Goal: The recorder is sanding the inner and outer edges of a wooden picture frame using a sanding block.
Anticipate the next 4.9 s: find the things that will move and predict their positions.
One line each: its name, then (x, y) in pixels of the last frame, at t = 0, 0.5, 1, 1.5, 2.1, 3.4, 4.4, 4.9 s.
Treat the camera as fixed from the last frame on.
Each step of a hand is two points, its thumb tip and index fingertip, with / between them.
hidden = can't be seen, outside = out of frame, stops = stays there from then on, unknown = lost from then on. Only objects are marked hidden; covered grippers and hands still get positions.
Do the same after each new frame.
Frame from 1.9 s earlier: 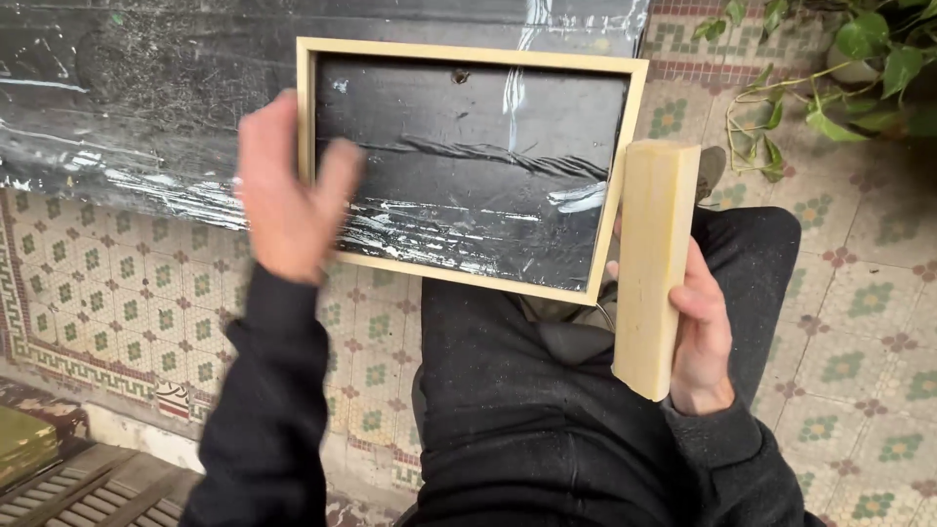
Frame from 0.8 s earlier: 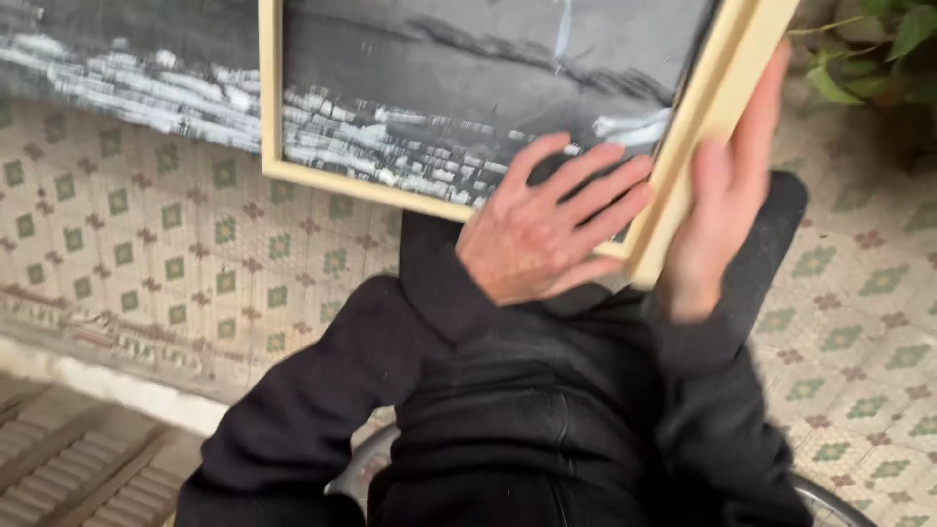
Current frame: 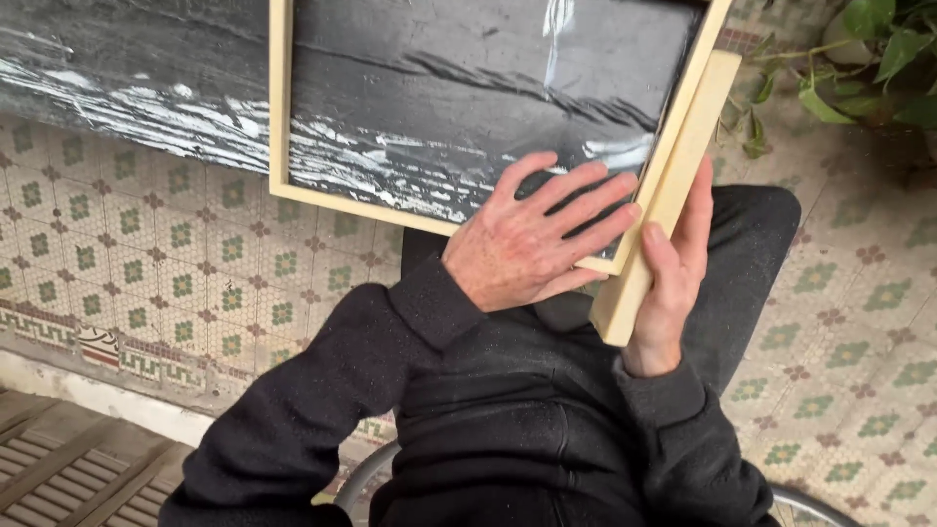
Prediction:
wooden sanding block: (668, 196) (700, 84) (680, 155) (632, 245) (650, 78) (659, 79) (658, 187) (710, 78)
light wooden picture frame: (483, 105) (465, 95) (462, 108) (462, 96) (483, 104) (495, 96) (468, 88) (477, 84)
left hand: (602, 277)/(631, 203) (596, 278)/(626, 205) (586, 280)/(622, 193) (577, 275)/(613, 191) (576, 269)/(601, 185) (572, 265)/(597, 180) (592, 273)/(628, 183) (592, 273)/(632, 176)
right hand: (652, 226)/(704, 157) (685, 130)/(741, 68) (658, 179)/(718, 112) (618, 264)/(668, 193) (655, 98)/(676, 40) (657, 87)/(693, 22) (683, 188)/(716, 105) (698, 108)/(749, 31)

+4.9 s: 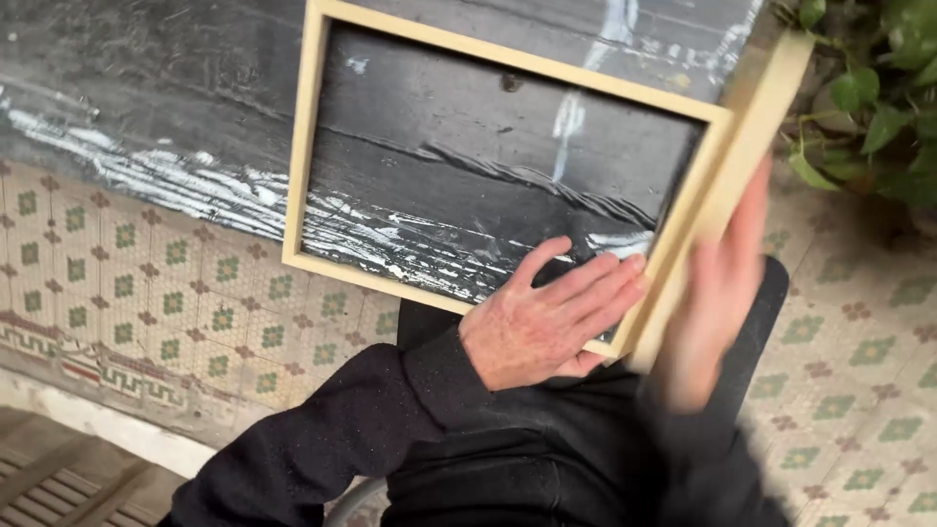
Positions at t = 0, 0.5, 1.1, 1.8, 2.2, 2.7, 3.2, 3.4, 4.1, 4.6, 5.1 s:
wooden sanding block: (717, 198) (743, 120) (664, 308) (705, 195) (715, 164) (677, 274) (678, 262) (712, 177) (712, 146) (740, 84) (695, 324)
light wooden picture frame: (495, 176) (487, 189) (480, 179) (479, 180) (478, 178) (481, 180) (487, 174) (480, 180) (476, 181) (486, 174) (476, 178)
left hand: (598, 360)/(641, 279) (598, 367)/(639, 282) (598, 360)/(637, 279) (592, 360)/(632, 270) (589, 357)/(625, 264) (597, 359)/(624, 268) (592, 357)/(627, 265) (589, 354)/(627, 264) (584, 354)/(625, 262) (589, 358)/(630, 263) (584, 357)/(621, 262)
right hand: (706, 228)/(754, 158) (725, 157)/(785, 89) (660, 307)/(711, 251) (675, 251)/(743, 181) (683, 211)/(747, 138) (663, 305)/(713, 246) (669, 272)/(721, 211) (696, 215)/(751, 152) (675, 214)/(723, 150) (776, 58)/(812, 0) (706, 333)/(734, 291)

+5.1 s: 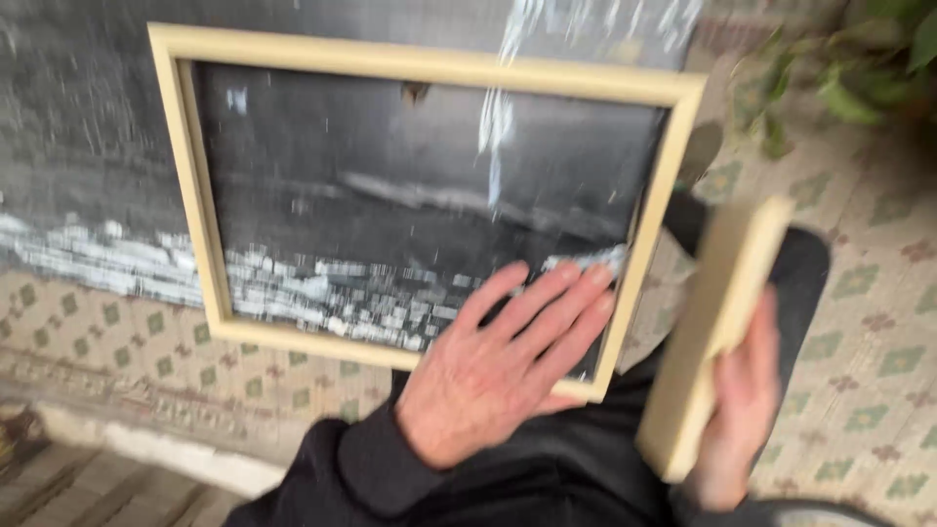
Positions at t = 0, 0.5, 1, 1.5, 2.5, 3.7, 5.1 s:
wooden sanding block: (714, 337) (727, 119) (725, 103) (659, 212) (617, 384) (692, 104) (692, 223)
light wooden picture frame: (422, 212) (426, 211) (418, 215) (420, 222) (411, 231) (416, 222) (423, 230)
left hand: (578, 403)/(604, 293) (579, 403)/(618, 288) (576, 401)/(613, 290) (570, 395)/(599, 286) (561, 386)/(560, 282) (560, 388)/(579, 282) (571, 410)/(617, 293)
right hand: (728, 352)/(761, 290) (694, 196)/(761, 105) (694, 192)/(767, 90) (644, 251)/(702, 156) (608, 384)/(632, 312) (671, 177)/(739, 57) (694, 227)/(764, 122)

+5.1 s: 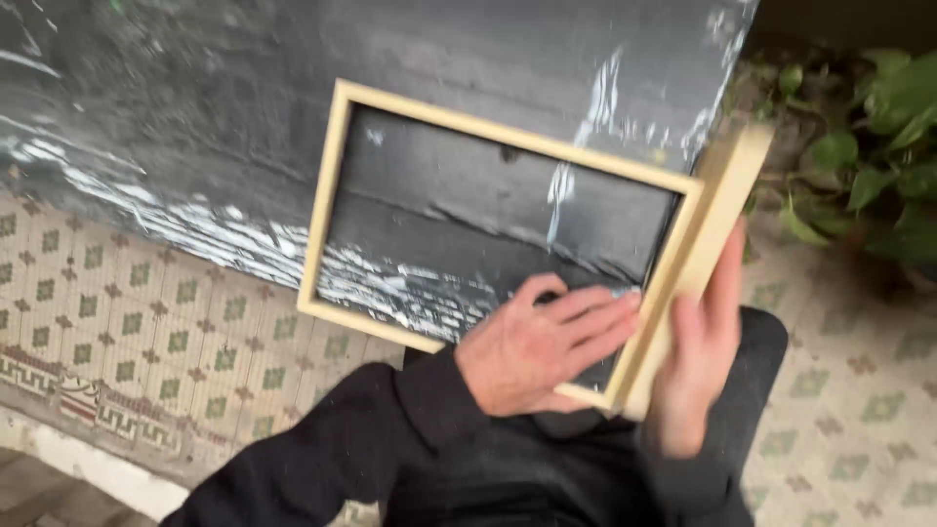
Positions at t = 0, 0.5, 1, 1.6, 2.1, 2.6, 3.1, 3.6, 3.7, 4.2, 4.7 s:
wooden sanding block: (694, 266) (660, 339) (675, 317) (722, 171) (724, 347) (714, 356) (727, 353) stops
left hand: (580, 412)/(634, 311) (583, 411)/(632, 305) (587, 411)/(639, 309) (577, 402)/(629, 309) (592, 409)/(639, 383) (723, 148)/(769, 30) (684, 231)/(642, 203) (697, 215)/(701, 178) (696, 213)/(701, 175) (682, 217)/(692, 185) (695, 220)/(702, 177)
right hand: (697, 267)/(748, 205) (659, 330)/(710, 271) (658, 336)/(712, 275) (727, 202)/(781, 144) (724, 355)/(753, 316) (714, 363)/(739, 322) (725, 356)/(752, 314) stops

